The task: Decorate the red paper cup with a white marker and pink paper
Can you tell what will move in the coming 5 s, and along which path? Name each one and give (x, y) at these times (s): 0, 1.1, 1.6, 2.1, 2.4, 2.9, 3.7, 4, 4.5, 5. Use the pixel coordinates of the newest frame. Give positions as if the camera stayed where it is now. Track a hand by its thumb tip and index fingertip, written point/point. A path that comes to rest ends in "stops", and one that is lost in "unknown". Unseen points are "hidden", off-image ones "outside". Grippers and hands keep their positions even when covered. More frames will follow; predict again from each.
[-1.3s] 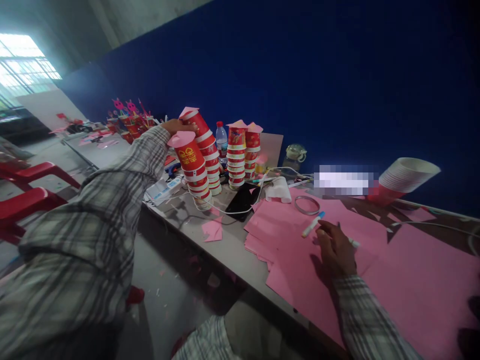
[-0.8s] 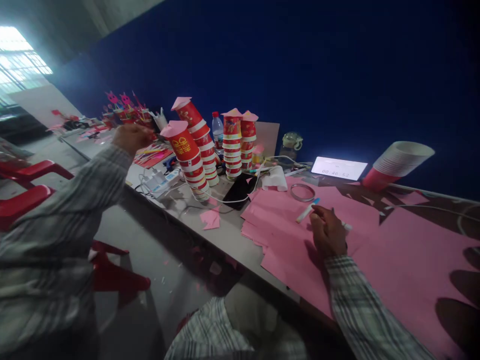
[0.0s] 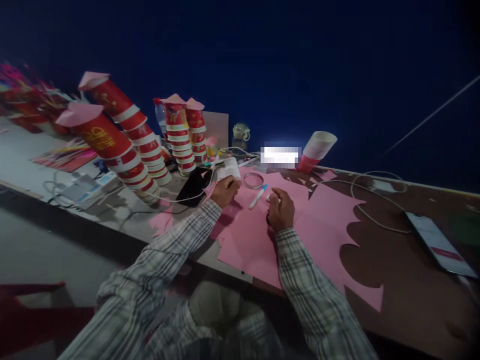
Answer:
white tissue paper: (229, 170) (233, 162) (259, 190) (259, 193) (259, 197) (244, 166) (226, 132) (223, 138) stops
left hand: (241, 180)/(235, 189) (233, 167)/(233, 163) (241, 190)/(250, 180) (241, 182)/(254, 189) (251, 192)/(253, 191) unknown
right hand: (272, 194)/(269, 189) (270, 194)/(268, 190) (266, 192)/(268, 183) (266, 196)/(265, 199) (273, 196)/(270, 192) (279, 195)/(265, 184) (282, 193)/(266, 185) (281, 192)/(267, 185) (276, 193)/(263, 187) (271, 193)/(259, 189)

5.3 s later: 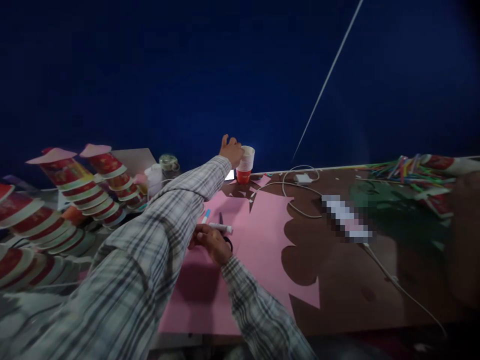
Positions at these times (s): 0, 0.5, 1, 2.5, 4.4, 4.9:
red paper cup with gold print: (246, 153) (237, 129) (185, 239) (177, 243) hidden (180, 252)
white marker: (221, 228) (221, 228) (221, 228) hidden (203, 244) (207, 247)
small white glue tube with blue cap: (205, 217) (205, 217) (205, 217) (206, 227) (192, 225) (192, 225)
left hand: (239, 155)/(241, 158) (223, 132)/(226, 135) (175, 239)/(183, 228) (183, 247)/(176, 228) unknown
right hand: (196, 235)/(190, 230) (199, 229)/(195, 224) (177, 260)/(186, 227) (202, 229)/(205, 224) (191, 252)/(189, 239) (188, 255)/(189, 246)

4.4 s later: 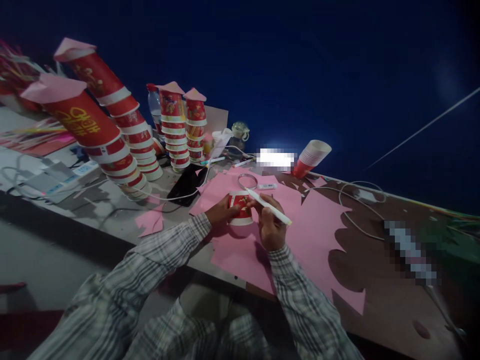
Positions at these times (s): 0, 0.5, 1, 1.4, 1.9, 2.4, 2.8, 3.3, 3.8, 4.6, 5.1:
white marker: (269, 207) (267, 212) (267, 211) (268, 213) (270, 211) (275, 208) (274, 211) (268, 214) (268, 212) (280, 208) (268, 210)
right hand: (265, 207)/(261, 197) (255, 210)/(255, 204) (256, 209)/(256, 203) (257, 209)/(256, 205) (259, 207)/(258, 203) (265, 203)/(264, 201) (263, 207)/(261, 206) (256, 210)/(254, 206) (258, 208)/(256, 206) (270, 203)/(268, 199) (259, 209)/(257, 198)

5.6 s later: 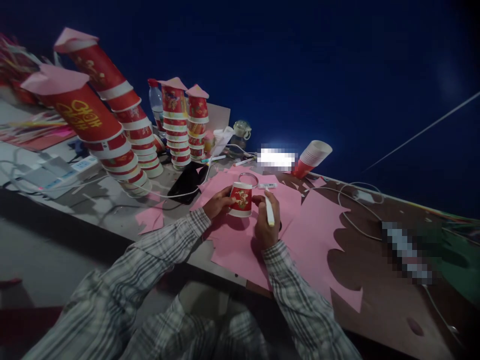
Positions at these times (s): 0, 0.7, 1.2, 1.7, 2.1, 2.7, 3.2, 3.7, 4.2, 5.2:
white marker: (269, 208) (261, 210) (258, 211) (261, 222) (261, 223) (259, 219) (258, 218) (259, 218) (261, 219) (268, 216)
left hand: (238, 201)/(243, 189) (246, 205)/(243, 192) (245, 208)/(239, 191) (247, 210)/(238, 193) (248, 214)/(241, 193) stops
right hand: (264, 203)/(265, 191) (255, 205)/(255, 194) (251, 208)/(250, 196) (250, 214)/(247, 205) (250, 214)/(245, 205) (248, 213)/(248, 202) (248, 212)/(248, 202) (248, 212)/(248, 204) (251, 212)/(249, 204) (258, 208)/(255, 204)

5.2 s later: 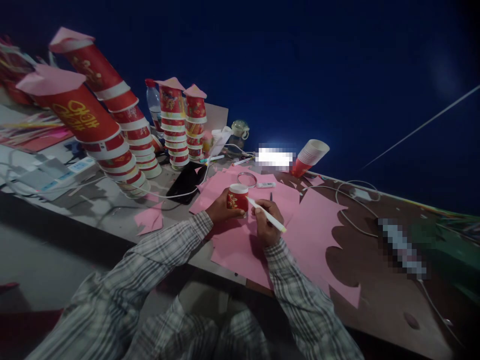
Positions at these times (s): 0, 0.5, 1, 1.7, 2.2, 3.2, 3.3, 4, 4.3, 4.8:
white marker: (267, 215) (263, 217) (261, 218) (276, 208) (270, 207) (261, 220) (260, 220) (260, 219) (264, 216) (264, 218)
right hand: (257, 207)/(254, 203) (253, 208)/(250, 204) (252, 209)/(249, 204) (270, 202)/(268, 192) (255, 202)/(262, 191) (252, 212)/(246, 202) (250, 212)/(245, 202) (252, 210)/(245, 201) stops

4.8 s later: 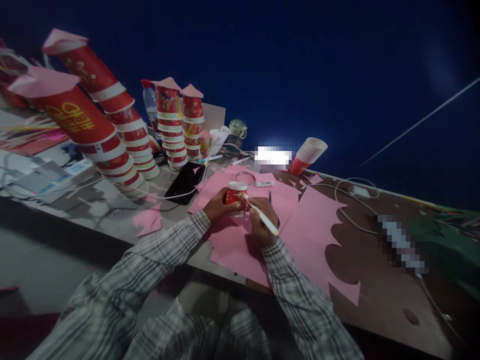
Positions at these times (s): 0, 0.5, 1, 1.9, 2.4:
white marker: (263, 217) (263, 216) (264, 215) (266, 210) (271, 209)
left hand: (243, 206)/(237, 194) (243, 206)/(237, 194) (243, 207)/(237, 193) (237, 195)/(235, 188) (235, 193)/(239, 186)
right hand: (252, 210)/(246, 201) (253, 208)/(247, 200) (255, 207)/(249, 199) (255, 203)/(256, 191) (267, 203)/(259, 195)

